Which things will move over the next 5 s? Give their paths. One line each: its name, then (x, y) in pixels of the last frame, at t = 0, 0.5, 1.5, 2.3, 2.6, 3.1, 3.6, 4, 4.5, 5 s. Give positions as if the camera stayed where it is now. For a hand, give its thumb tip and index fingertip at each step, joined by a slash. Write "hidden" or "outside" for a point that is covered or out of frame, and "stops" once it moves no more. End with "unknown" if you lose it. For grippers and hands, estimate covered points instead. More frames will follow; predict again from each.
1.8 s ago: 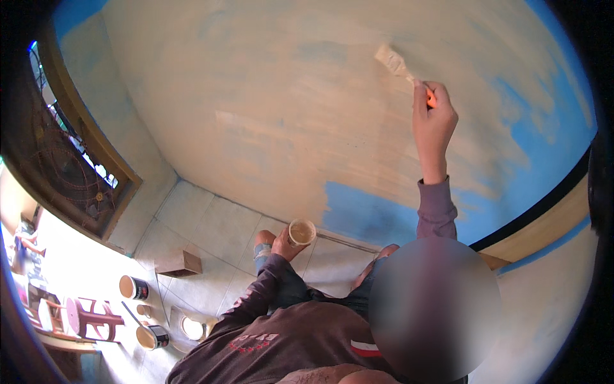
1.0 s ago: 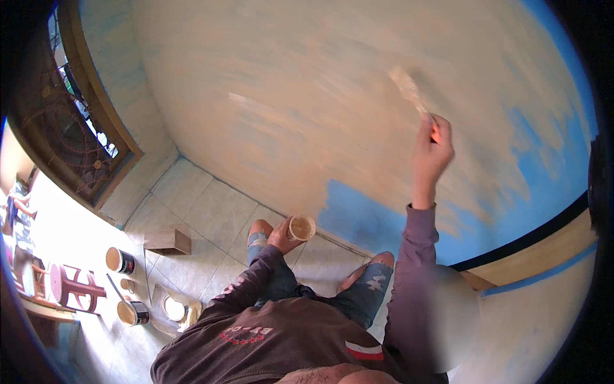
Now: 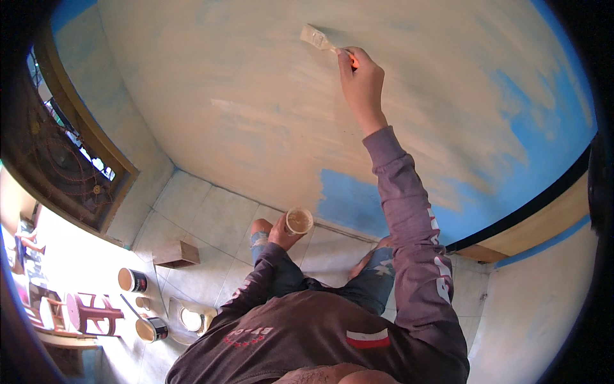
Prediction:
paintbrush with orange-tipped handle: (328, 46) (350, 57) (308, 40) (321, 65) (374, 78) (300, 49) (391, 56) (314, 28) (436, 34) (467, 54)
right hand: (345, 52)/(347, 55) (358, 76)/(359, 62) (343, 51)/(316, 38) (349, 76)/(329, 65) (401, 93)/(381, 80) (328, 64)/(308, 51) (416, 72)/(399, 56) (343, 41)/(322, 29) (458, 61)/(445, 41) (487, 77)/(476, 56)

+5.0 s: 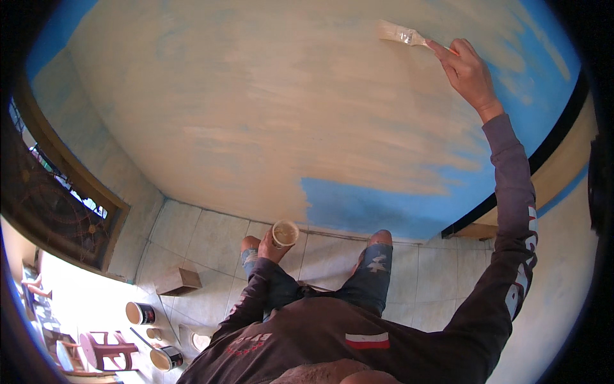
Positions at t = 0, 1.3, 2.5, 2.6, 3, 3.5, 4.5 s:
paintbrush with orange-tipped handle: (416, 39) (505, 135) (376, 241) (376, 241) (372, 241) stops
clear plastic cup of beige paint: (285, 234) (283, 234) (301, 233) (305, 232) (303, 232) (303, 230) (307, 228)
left hand: (293, 245)/(278, 226) (291, 245)/(276, 226) (310, 248)/(296, 226) (313, 248)/(301, 227) (314, 248)/(303, 228) (315, 248)/(307, 228) (317, 248)/(308, 223)
right hand: (442, 57)/(426, 39) (508, 158)/(511, 146) (386, 249)/(379, 253) (386, 248)/(379, 253) (382, 248)/(378, 252) stops

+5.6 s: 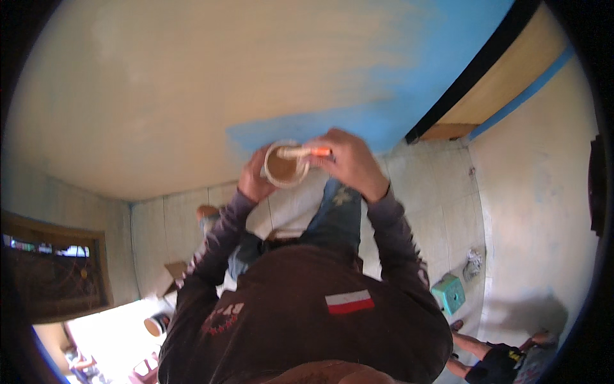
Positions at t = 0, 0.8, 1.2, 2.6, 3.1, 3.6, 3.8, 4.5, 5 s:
paintbrush with orange-tipped handle: (301, 152) (295, 149) (318, 139) (328, 139) (327, 138) (328, 136) (328, 135) (329, 132) (462, 39)
clear plastic cup of beige paint: (286, 164) (288, 159) (284, 145) (299, 127) (289, 127) (288, 122) (288, 120) (277, 123) (253, 144)
left hand: (290, 180)/(277, 145) (293, 178)/(278, 139) (295, 166)/(274, 132) (307, 147)/(291, 117) (302, 146)/(284, 121) (303, 141)/(284, 117) (301, 140)/(283, 116) (293, 140)/(275, 119) (267, 160)/(250, 140)
right hand: (307, 158)/(312, 147) (300, 153)/(303, 142) (347, 124)/(342, 134) (353, 150)/(352, 144) (354, 150)/(350, 147) (350, 146)/(344, 148) (348, 147)/(343, 146) (353, 143)/(346, 147) (474, 61)/(463, 68)

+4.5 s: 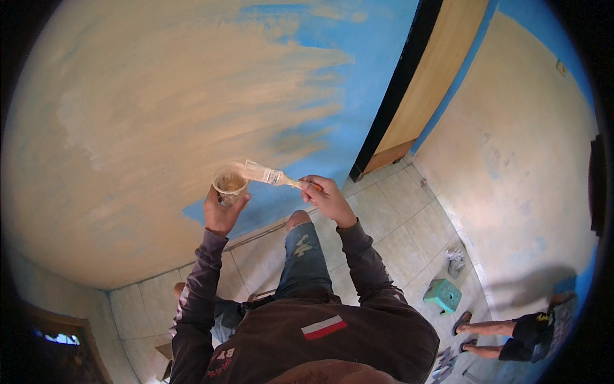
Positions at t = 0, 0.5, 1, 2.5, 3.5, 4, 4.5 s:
paintbrush with orange-tipped handle: (279, 179) (379, 58) (420, 17) hidden hidden outside outside
clear plastic cup of beige paint: (230, 182) (213, 208) (192, 243) (194, 253) stops
left hand: (248, 195)/(228, 179) (228, 220)/(209, 204) (206, 251)/(186, 243) (206, 259)/(183, 251) stops
right hand: (303, 183)/(298, 189) (394, 74)/(386, 84) (420, 21)/(423, 27) outside outside outside/(415, 2) outside

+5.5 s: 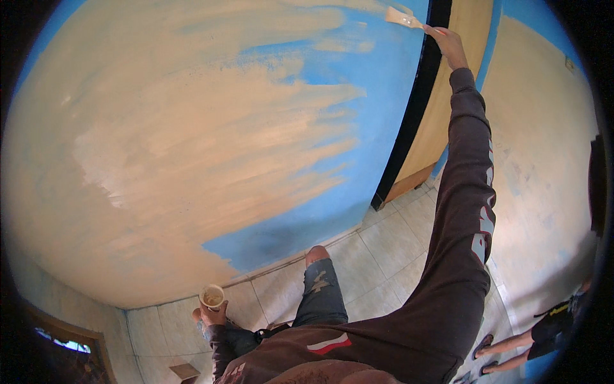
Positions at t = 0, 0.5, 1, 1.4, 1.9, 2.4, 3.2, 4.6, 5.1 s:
paintbrush with orange-tipped handle: (412, 22) (430, 23) (411, 18) (391, 15) (361, 11) (410, 19) (426, 26) (303, 51) (271, 269)
clear plastic cup of beige paint: (213, 297) (212, 298) (211, 296) (213, 294) (210, 299) (211, 298) (211, 300) (217, 300) (246, 287)
left hand: (225, 304)/(200, 296) (225, 305)/(200, 297) (224, 304)/(200, 294) (225, 303)/(201, 295) (224, 305)/(199, 298) (225, 305)/(200, 297) (224, 305)/(202, 297) (231, 305)/(208, 296) (259, 297)/(237, 278)
right hand: (422, 27)/(428, 28) (429, 23)/(435, 30) (369, 4)/(367, 6) outside/(318, 7) (355, 10)/(355, 10) (420, 25)/(427, 28) (426, 27)/(430, 34) (316, 68)/(323, 74) (288, 259)/(291, 261)

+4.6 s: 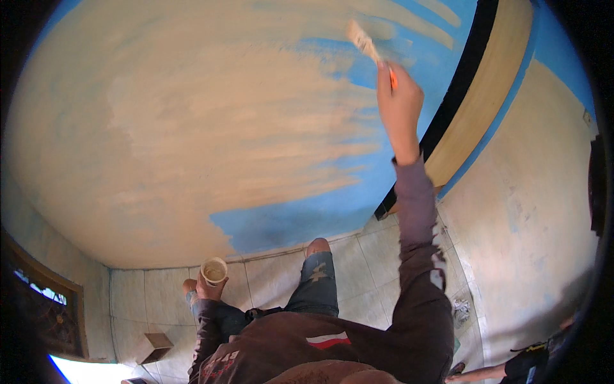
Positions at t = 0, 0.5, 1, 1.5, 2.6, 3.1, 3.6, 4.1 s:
paintbrush with orange-tipped handle: (371, 51) (285, 248) (288, 250) (291, 251) (306, 236) (330, 211) (343, 163) (340, 68)
clear plastic cup of beige paint: (214, 272) (250, 264) (281, 258) (285, 253) (279, 241) (286, 214) (260, 225) (233, 254)
left hand: (227, 280)/(206, 266) (260, 276)/(243, 253) (282, 272)/(275, 242) (285, 268)/(278, 238) (284, 258)/(270, 228) (296, 237)/(277, 207) (271, 242)/(253, 222) (246, 264)/(228, 251)
right hand: (380, 69)/(383, 76) (304, 241)/(305, 244) (289, 254)/(294, 247) (292, 255)/(295, 248) (323, 227)/(321, 236) (358, 204)/(354, 214) (373, 163)/(363, 170) (363, 75)/(355, 75)

